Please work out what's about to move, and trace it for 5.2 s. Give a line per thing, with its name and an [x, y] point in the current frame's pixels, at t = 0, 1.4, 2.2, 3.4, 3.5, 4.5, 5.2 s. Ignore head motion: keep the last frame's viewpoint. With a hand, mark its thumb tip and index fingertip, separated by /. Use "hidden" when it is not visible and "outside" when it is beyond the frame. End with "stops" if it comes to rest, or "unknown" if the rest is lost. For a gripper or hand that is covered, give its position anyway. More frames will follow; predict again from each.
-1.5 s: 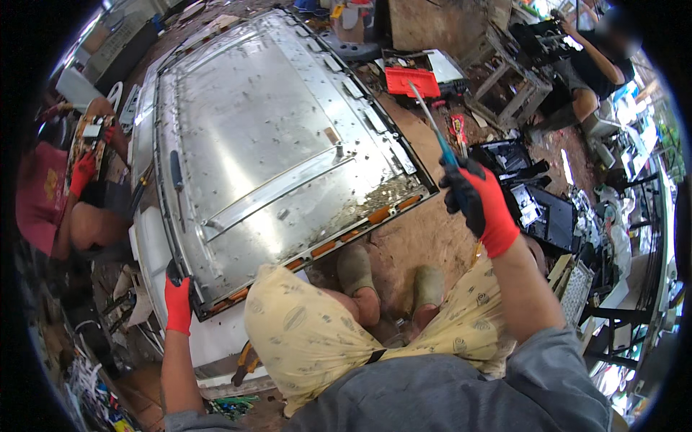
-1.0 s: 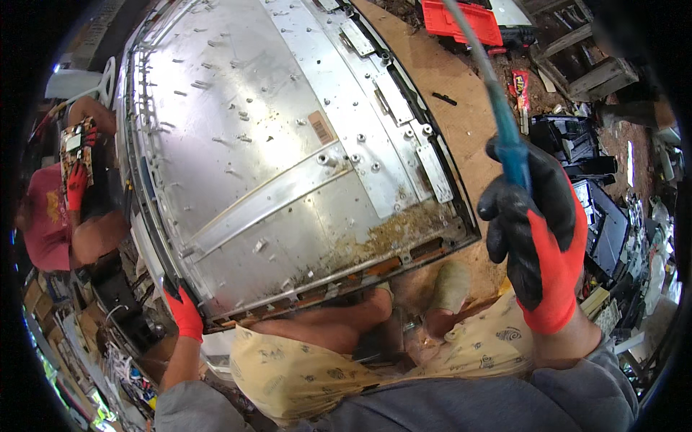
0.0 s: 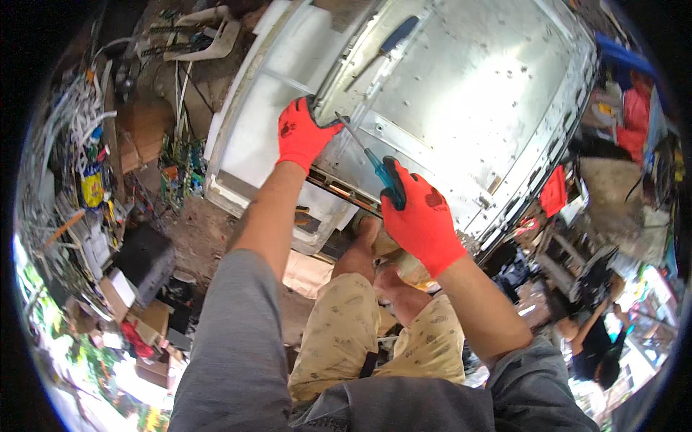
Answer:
teal-handled screwdriver: [374, 162] [313, 104] [321, 91] [300, 100] [302, 100] [303, 101] hidden
left hand: [336, 124]/[310, 100] [340, 107]/[320, 97] [344, 101]/[327, 98] [342, 101]/[327, 97] [342, 101]/[327, 97] [330, 99]/[311, 82] [317, 93]/[311, 75]
right hand: [387, 201]/[394, 167] [305, 104]/[323, 108] [323, 82]/[337, 91] [300, 96]/[321, 100] [302, 96]/[324, 99] [317, 97]/[312, 89] [293, 105]/[291, 81]

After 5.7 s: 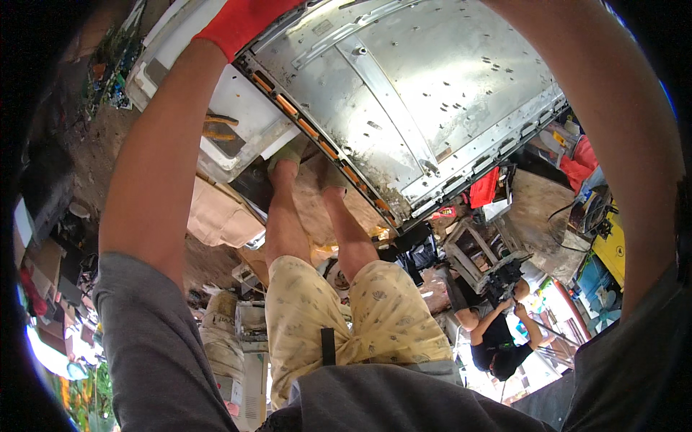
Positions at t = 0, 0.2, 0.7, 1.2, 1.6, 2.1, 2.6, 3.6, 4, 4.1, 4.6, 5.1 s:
teal-handled screwdriver: hidden hidden hidden hidden hidden hidden hidden [378, 6] [422, 51] [444, 44] [472, 34] outside
left hand: outside [304, 0]/outside outside [298, 2]/outside [301, 4]/outside [305, 3]/outside outside [295, 22]/[303, 5] [298, 36]/[291, 19] [307, 33]/[297, 14] outside outside
right hand: outside outside outside outside outside outside outside [417, 25]/outside [462, 87]/[465, 66] [490, 84]/[480, 76] [490, 60]/[481, 48] [479, 0]/outside

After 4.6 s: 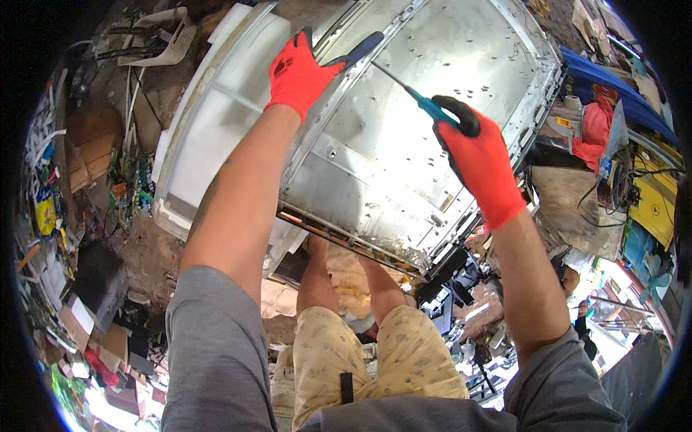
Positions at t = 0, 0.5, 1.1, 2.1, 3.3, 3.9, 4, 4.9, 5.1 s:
teal-handled screwdriver: [419, 99] [387, 39] [381, 27] [382, 29] outside [351, 1] [357, 0] hidden hidden
left hand: [342, 60]/[303, 31] [354, 44]/[323, 36] [355, 42]/[328, 39] [359, 43]/[332, 38] [362, 42]/[339, 40] [362, 44]/[338, 39] [360, 42]/[339, 35] [346, 16]/[339, 11] [351, 16]/[338, 3]
right hand: [443, 126]/[435, 107] [412, 52]/[407, 37] [408, 29]/[412, 32] [414, 34]/[410, 21] outside outside outside outside outside

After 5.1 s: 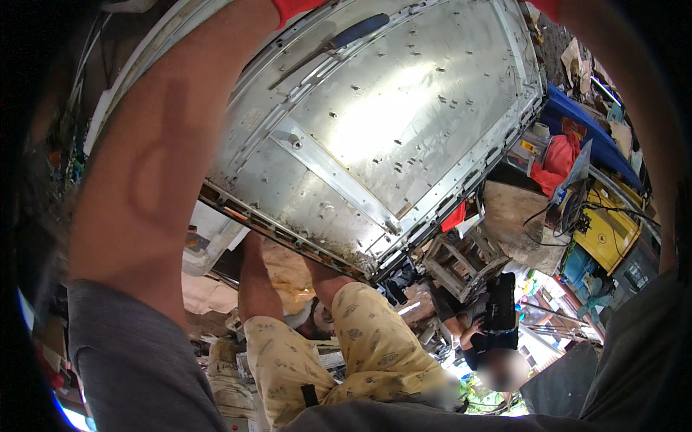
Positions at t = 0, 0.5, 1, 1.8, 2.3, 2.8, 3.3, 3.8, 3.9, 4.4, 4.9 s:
teal-handled screwdriver: hidden hidden hidden hidden hidden hidden [434, 139] [397, 203] [397, 211] [390, 223] [384, 232]
left hand: outside outside outside [364, 0]/outside [348, 2]/outside [322, 7]/outside [325, 8]/[329, 7] [319, 6]/[323, 6] [315, 8]/[318, 4] [317, 4]/[312, 4] [318, 12]/[320, 9]
right hand: outside outside outside outside outside outside [459, 191]/[459, 182] [419, 249]/[425, 241] [418, 257]/[423, 247] [414, 269]/[419, 265] [406, 272]/[410, 270]

